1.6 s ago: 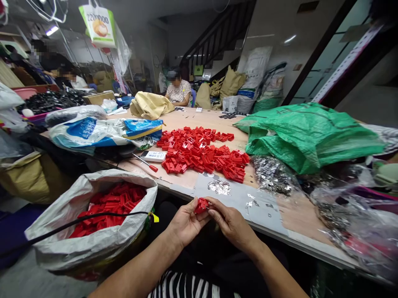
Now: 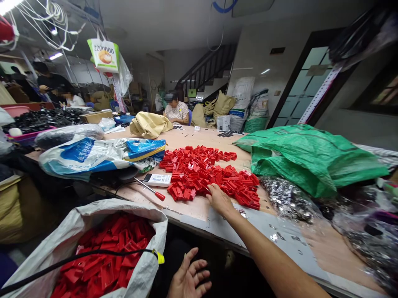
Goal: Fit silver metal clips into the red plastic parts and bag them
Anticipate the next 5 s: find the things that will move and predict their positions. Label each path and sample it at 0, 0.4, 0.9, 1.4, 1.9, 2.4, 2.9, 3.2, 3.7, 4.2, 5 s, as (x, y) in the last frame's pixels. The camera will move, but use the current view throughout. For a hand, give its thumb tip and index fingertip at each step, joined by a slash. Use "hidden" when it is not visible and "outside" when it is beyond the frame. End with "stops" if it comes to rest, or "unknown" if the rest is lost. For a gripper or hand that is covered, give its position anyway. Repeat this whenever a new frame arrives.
red plastic part: hidden (208, 241) (227, 277) (236, 284) (241, 261) (241, 263) (241, 264) (244, 272) (249, 288) (250, 292) (227, 252)
small yellow-handled screwdriver: hidden hidden hidden hidden (283, 243) (260, 265) (272, 258) (263, 264) (265, 279) (263, 283) hidden
silver metal clip: hidden hidden hidden (273, 239) (269, 243) (248, 255) (252, 260) hidden hidden hidden hidden
left hand: (187, 254)/(196, 249) (203, 258)/(200, 244) (230, 277)/(226, 269) (241, 288)/(234, 275) (248, 271)/(239, 254) (248, 272)/(244, 252) (246, 274)/(242, 253) (250, 281)/(250, 260) outside/(257, 278) outside/(259, 284) (232, 260)/(225, 245)
right hand: (209, 195)/(206, 187) (216, 244)/(214, 249) (270, 257)/(266, 257) (282, 236)/(277, 234) (274, 242)/(272, 242) (255, 264)/(249, 264) (261, 258)/(252, 255) (252, 267)/(254, 267) (259, 286)/(258, 281) outside/(257, 285) (246, 225)/(244, 226)

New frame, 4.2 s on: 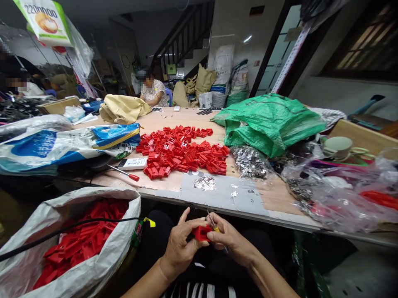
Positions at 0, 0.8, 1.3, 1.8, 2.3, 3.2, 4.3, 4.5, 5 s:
red plastic part: (203, 233) (190, 209) (189, 208) (189, 210) (188, 210) (194, 198) (197, 199) (195, 195) (196, 193)
small yellow-handled screwdriver: (213, 224) hidden hidden hidden hidden (208, 198) (217, 197) (212, 197) (203, 198)
silver metal clip: hidden hidden hidden hidden (211, 185) (201, 197) hidden hidden hidden
left hand: (208, 241)/(209, 226) (193, 214)/(190, 204) (192, 211)/(188, 204) (191, 214)/(188, 205) (190, 213)/(188, 205) (195, 196)/(193, 186) (201, 201)/(198, 190) (201, 201)/(197, 191) (201, 198)/(202, 185)
right hand: (209, 234)/(211, 227) (213, 188)/(212, 188) (213, 188)/(213, 188) (212, 186)/(210, 185) (213, 185)/(212, 185) (206, 200)/(205, 200) (210, 199)/(208, 197) (211, 197)/(204, 194) (208, 198)/(203, 199)

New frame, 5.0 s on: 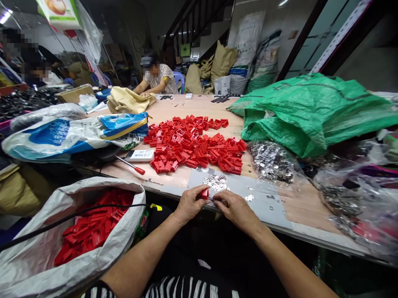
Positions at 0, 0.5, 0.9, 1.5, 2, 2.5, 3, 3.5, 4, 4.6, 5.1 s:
red plastic part: (204, 194) (205, 194) (204, 195) (195, 213) (186, 220) (152, 217) hidden hidden hidden hidden hidden
red plastic part: hidden hidden hidden hidden hidden hidden hidden hidden (202, 170) (201, 231) (197, 231)
left hand: (209, 200)/(211, 186) (209, 200)/(211, 188) (210, 201)/(211, 191) (192, 207)/(190, 209) (181, 209)/(187, 210) (138, 211)/(155, 206) (148, 219)/(166, 217) (171, 223)/(177, 224) (177, 225)/(180, 224) (199, 227)/(201, 220) (197, 227)/(196, 210)
right hand: (217, 200)/(212, 200) (216, 201)/(212, 201) (215, 202)/(211, 201) (206, 219)/(197, 202) (198, 224)/(187, 209) (153, 222)/(156, 220) (125, 221)/(124, 213) (204, 182)/(201, 175) (205, 180)/(201, 178) (225, 229)/(218, 221) (253, 189)/(250, 189)

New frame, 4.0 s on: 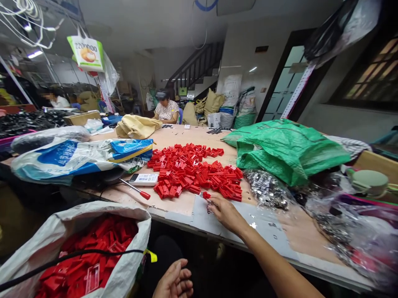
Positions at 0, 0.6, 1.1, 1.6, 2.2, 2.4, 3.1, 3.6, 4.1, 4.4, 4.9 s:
red plastic part: (206, 196) (212, 264) (207, 264) (207, 255) (204, 246) (206, 248) (208, 260) (210, 263) (216, 273) (215, 253) (213, 253)
small yellow-handled screwdriver: hidden hidden hidden hidden (234, 247) (233, 252) (226, 252) (225, 252) (224, 253) (228, 244) (228, 243)
silver metal clip: hidden hidden hidden (250, 212) (219, 248) (219, 250) (214, 246) hidden hidden hidden hidden
left hand: (182, 260)/(184, 260) (210, 258)/(210, 251) (208, 258)/(203, 240) (204, 247)/(204, 236) (208, 253)/(201, 226) (211, 257)/(203, 229) (204, 245)/(214, 244) (206, 249)/(212, 240) (213, 255)/(216, 244) (208, 243)/(216, 239) (217, 260)/(218, 244)
right hand: (210, 207)/(205, 205) (237, 258)/(228, 250) (254, 217)/(251, 217) (250, 213)/(250, 213) (224, 252)/(223, 253) (224, 255)/(221, 257) (220, 252)/(212, 254) (222, 255)/(214, 258) (216, 258)/(223, 260) (219, 248)/(226, 251) (218, 246)/(223, 247)

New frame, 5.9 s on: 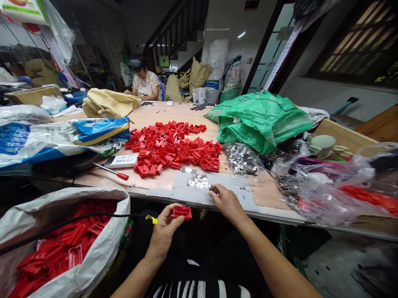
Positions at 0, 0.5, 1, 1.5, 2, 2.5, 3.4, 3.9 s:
red plastic part: (182, 213) (182, 210) (186, 202) (191, 208) (186, 201) (187, 193) (186, 196) (180, 205)
small yellow-handled screwdriver: (205, 211) (203, 204) (202, 197) (204, 203) (202, 201) (196, 198) (195, 197) hidden
silver metal clip: hidden (206, 184) (196, 204) (196, 208) hidden hidden hidden hidden
left hand: (183, 215)/(182, 207) (184, 213)/(183, 205) (186, 204)/(184, 190) (193, 210)/(193, 194) (191, 205)/(187, 191) (191, 199)/(193, 187) (191, 201)/(191, 191) (177, 199)/(175, 204)
right hand: (210, 192)/(209, 192) (208, 185)/(208, 186) (196, 202)/(198, 201) (194, 207)/(202, 207) (200, 202)/(198, 204) (199, 198)/(195, 198) (197, 199)/(192, 198) (189, 209)/(181, 199)

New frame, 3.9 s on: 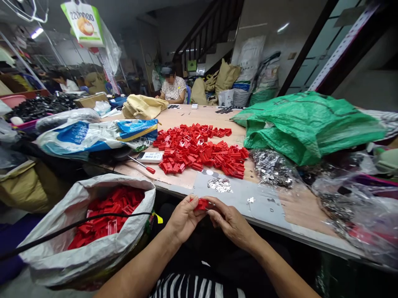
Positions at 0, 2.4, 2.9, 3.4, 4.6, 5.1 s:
red plastic part: hidden hidden hidden (196, 230) (209, 233) (210, 217)
silver metal clip: hidden hidden hidden hidden (256, 200) (237, 208)

